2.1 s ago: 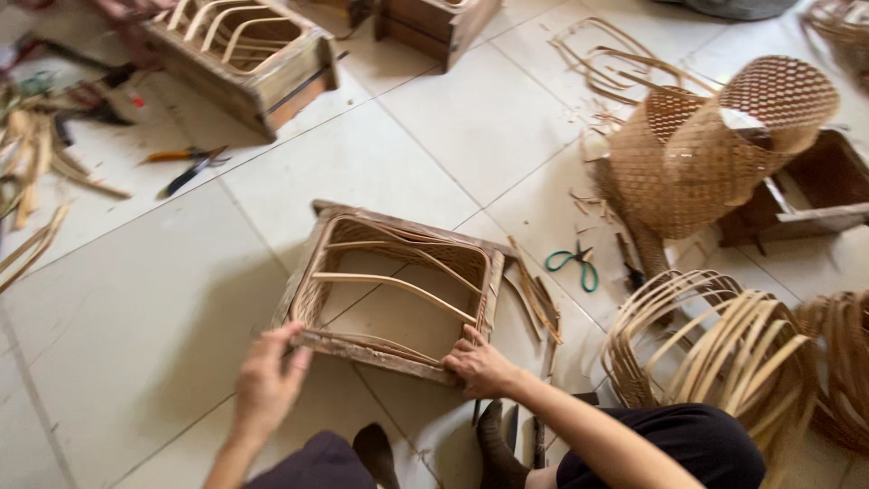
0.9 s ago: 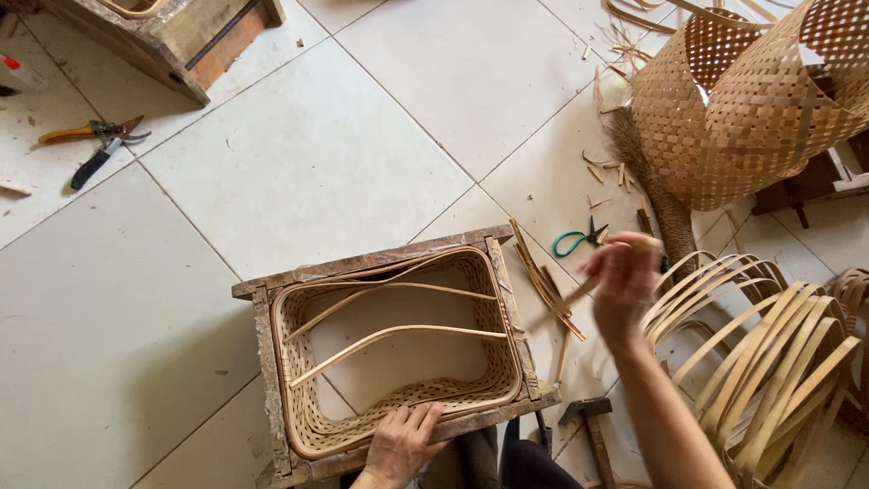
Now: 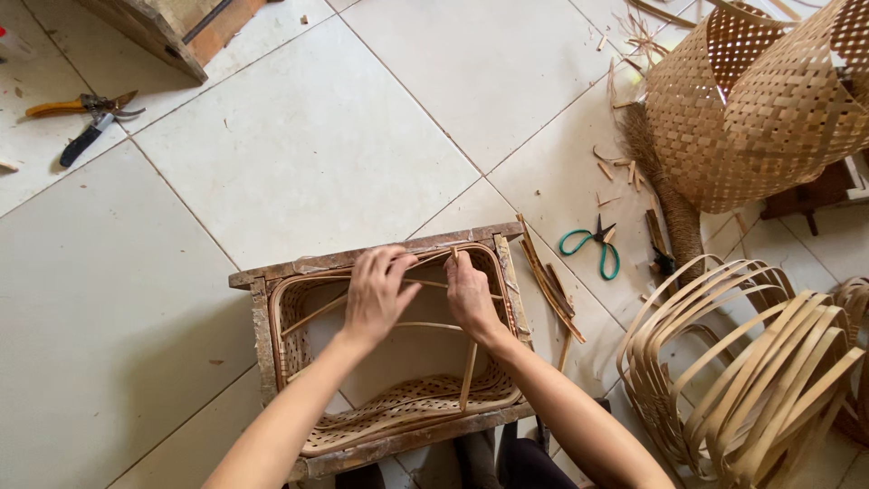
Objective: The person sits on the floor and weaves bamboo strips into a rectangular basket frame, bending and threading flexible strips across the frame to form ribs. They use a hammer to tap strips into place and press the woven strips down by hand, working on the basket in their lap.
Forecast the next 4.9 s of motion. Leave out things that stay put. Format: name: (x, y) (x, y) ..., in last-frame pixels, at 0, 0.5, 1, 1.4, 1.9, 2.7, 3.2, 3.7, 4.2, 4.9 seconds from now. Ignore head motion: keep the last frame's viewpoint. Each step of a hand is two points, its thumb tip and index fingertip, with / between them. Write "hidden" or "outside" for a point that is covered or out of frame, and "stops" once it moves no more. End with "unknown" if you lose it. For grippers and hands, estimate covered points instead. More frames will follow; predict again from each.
bamboo rib strip: (471, 353) (473, 356) (467, 360) (447, 358) stops
bamboo rib strip: hidden hidden hidden hidden (518, 254) (437, 352) (446, 350) (446, 351) (440, 354) (436, 337)
left hand: (418, 289)/(411, 266) (409, 269)/(403, 257) (408, 267)/(403, 259) (408, 327)/(404, 309) (417, 453)/(408, 409) (429, 425)/(405, 399) (388, 272)/(385, 255) (391, 263)/(386, 252) (390, 258)/(387, 257) (357, 275)/(356, 264)
right hand: (451, 261)/(452, 269) (446, 267)/(453, 271) (446, 274)/(445, 273) (481, 250)/(483, 246) (525, 232)/(529, 234) (429, 263)/(427, 272) (423, 277)/(430, 276) (423, 281)/(428, 278) (419, 280)/(423, 277) (384, 272)/(385, 234)

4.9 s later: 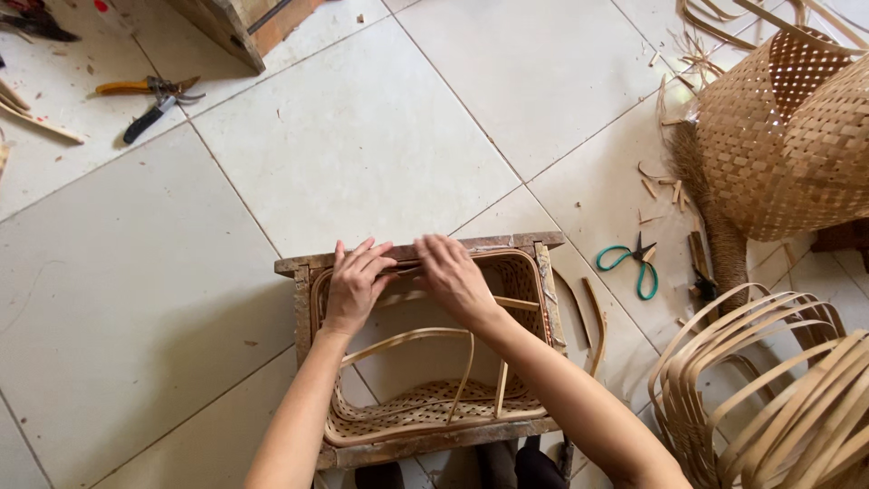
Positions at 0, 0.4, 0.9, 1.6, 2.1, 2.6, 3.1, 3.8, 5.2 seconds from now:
bamboo rib strip: (577, 307) (577, 307) (577, 307) (594, 177) (431, 374) (439, 372) (442, 374) (431, 357) (431, 357)
bamboo rib strip: (600, 330) (600, 330) (600, 330) (600, 330) (600, 330) (600, 330) (600, 330) (600, 330) (414, 383)
left hand: (394, 276)/(394, 265) (390, 271)/(388, 263) (388, 274)/(383, 269) (416, 477)/(414, 436) (413, 460)/(414, 431) (392, 284)/(391, 269) (395, 277)/(391, 274) (372, 286)/(374, 280) (367, 284)/(362, 279)
right hand: (422, 275)/(426, 238) (414, 268)/(407, 236) (459, 248)/(455, 226) (594, 190)/(589, 182) (425, 278)/(422, 287) (422, 291)/(428, 291) (424, 300)/(428, 296) (515, 257)/(510, 247) (392, 302)/(399, 302)

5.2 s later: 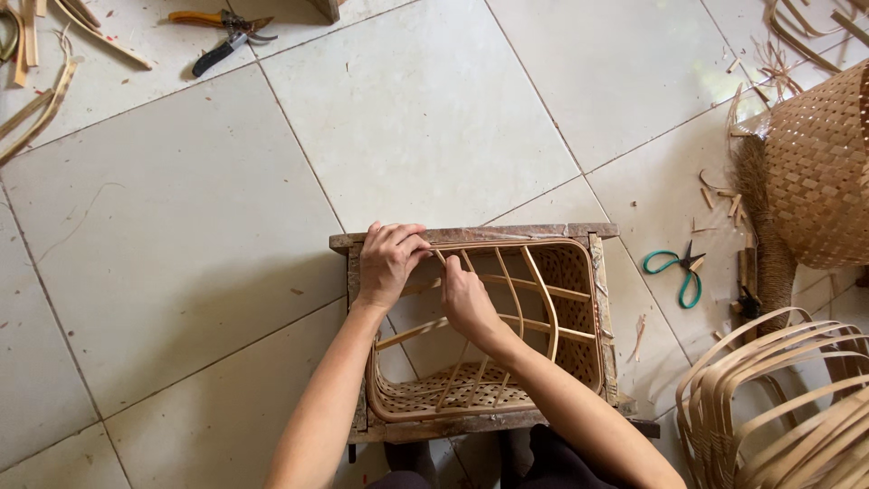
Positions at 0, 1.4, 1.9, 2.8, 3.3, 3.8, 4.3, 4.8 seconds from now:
wooden mold frame with woven basket: (482, 333) (461, 343) (479, 325) (482, 318) (485, 319) (487, 319) (485, 316) (477, 327)
wooden-handled hammer: hidden (653, 476) (638, 339) (531, 279) (419, 341) (476, 432) (534, 413) (569, 432)
bamboo rib strip: (462, 356) (476, 334) stops
left hand: (426, 253)/(422, 247) (351, 291)/(352, 271) (374, 380)/(346, 334) (384, 397)/(350, 336) (344, 356)/(346, 333) (349, 368)/(340, 341) (408, 417)/(444, 393) (406, 429)/(444, 404)
right hand: (445, 274)/(452, 275) (625, 471)/(653, 463) (615, 365)/(614, 352) (549, 308)/(544, 264) (462, 364)/(440, 324) (537, 438)/(503, 402) (586, 446)/(565, 405) (631, 487)/(619, 443)

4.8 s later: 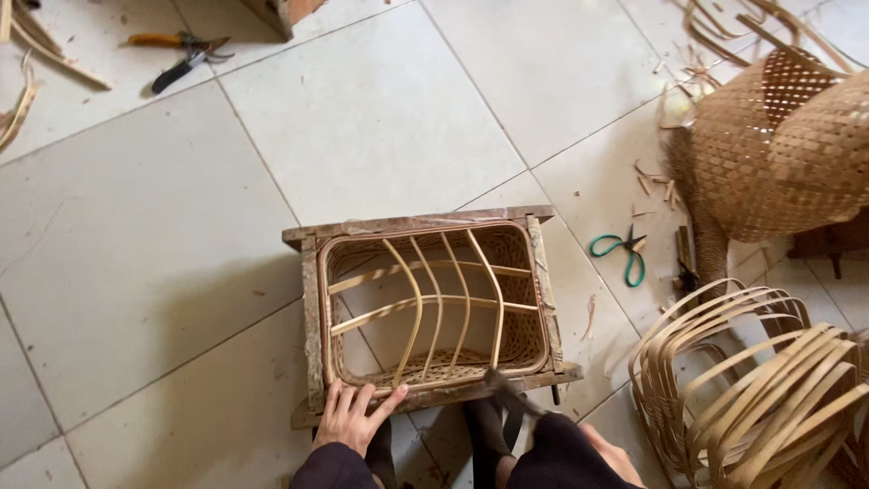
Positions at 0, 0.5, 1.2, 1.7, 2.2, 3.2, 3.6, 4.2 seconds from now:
wooden-handled hammer: (521, 403) (605, 404) (594, 277) (532, 249) (613, 249) (586, 277) (587, 256) (587, 256)
bamboo rib strip: (500, 302) (500, 302) (500, 302) (500, 302) (500, 302) (500, 302) (500, 302) (498, 320)
left hand: (367, 413)/(401, 385) (358, 413)/(398, 392) (365, 412)/(393, 392) (372, 410)/(396, 387) (360, 266)/(363, 215) (368, 306)/(377, 261) (364, 266)/(371, 238) (374, 244)/(376, 234)
right hand: (583, 452)/(569, 411) (602, 440)/(610, 406) (566, 307)/(575, 277) (525, 286)/(522, 250) (590, 282)/(608, 268) (572, 308)/(589, 291) (583, 258)/(581, 249) (463, 245)/(471, 252)

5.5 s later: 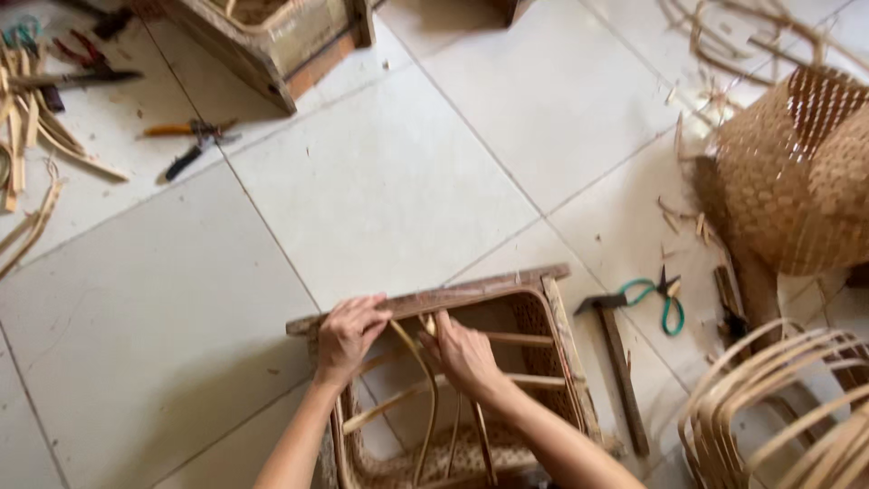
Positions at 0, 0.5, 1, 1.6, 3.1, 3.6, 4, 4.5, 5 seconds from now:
long wooden-handled knife: hidden hidden hidden hidden outside (473, 300) (446, 295) (442, 296) (490, 289)
bamboo rib strip: (481, 424) (455, 443) (409, 328) (694, 395) hidden hidden hidden hidden hidden
bamboo rib strip: (456, 421) (443, 441) (409, 328) (691, 395) hidden hidden hidden hidden hidden
bamboo rib strip: (452, 441) (424, 432) (409, 328) (692, 395) hidden hidden hidden hidden hidden
bamboo rib strip: (433, 391) (399, 326) (408, 328) (690, 395) hidden hidden hidden hidden hidden
left hand: (385, 322)/(386, 316) (385, 322)/(385, 319) (385, 323)/(380, 310) (433, 321)/(431, 316) (434, 351)/(433, 317) (437, 343)/(434, 312) (449, 345)/(432, 315) (444, 350)/(435, 321) (434, 345)/(438, 313)
right hand: (425, 336)/(439, 327) (408, 355)/(415, 352) (412, 340)/(417, 332) (622, 342)/(621, 334) (634, 466)/(653, 451) (426, 316)/(409, 295) (406, 316)/(396, 302) (407, 310)/(405, 298) (452, 303)/(450, 289)

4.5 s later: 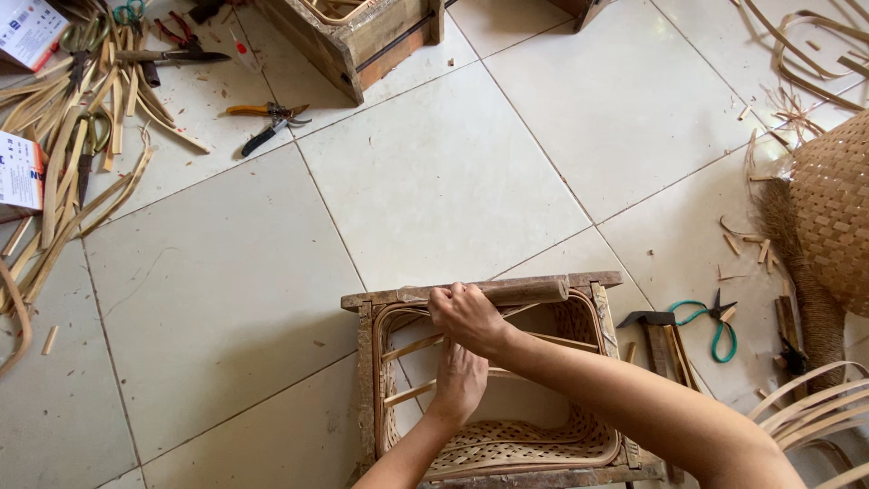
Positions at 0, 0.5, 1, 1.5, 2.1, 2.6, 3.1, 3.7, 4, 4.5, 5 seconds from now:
long wooden-handled knife: (492, 295) (543, 294) (536, 291) (538, 291) (536, 291) (555, 291) (604, 288) (629, 285) (637, 285) (655, 280) (659, 297)
left hand: (484, 350)/(477, 320) (474, 344)/(481, 313) (475, 349)/(480, 316) (475, 352)/(482, 318) (478, 348)/(484, 314) (473, 353)/(483, 320) (463, 353)/(483, 317) (465, 355)/(482, 321) (458, 353)/(480, 320) (467, 357)/(483, 324) (472, 308)/(473, 301)
right hand: (451, 306)/(450, 294) (495, 304)/(495, 291) (497, 303)/(496, 293) (504, 306)/(502, 296) (497, 304)/(497, 294) (514, 305)/(511, 293) (551, 298)/(544, 287) (570, 297)/(561, 284) (575, 292)/(575, 284) (590, 283)/(598, 286) (588, 291)/(580, 280)

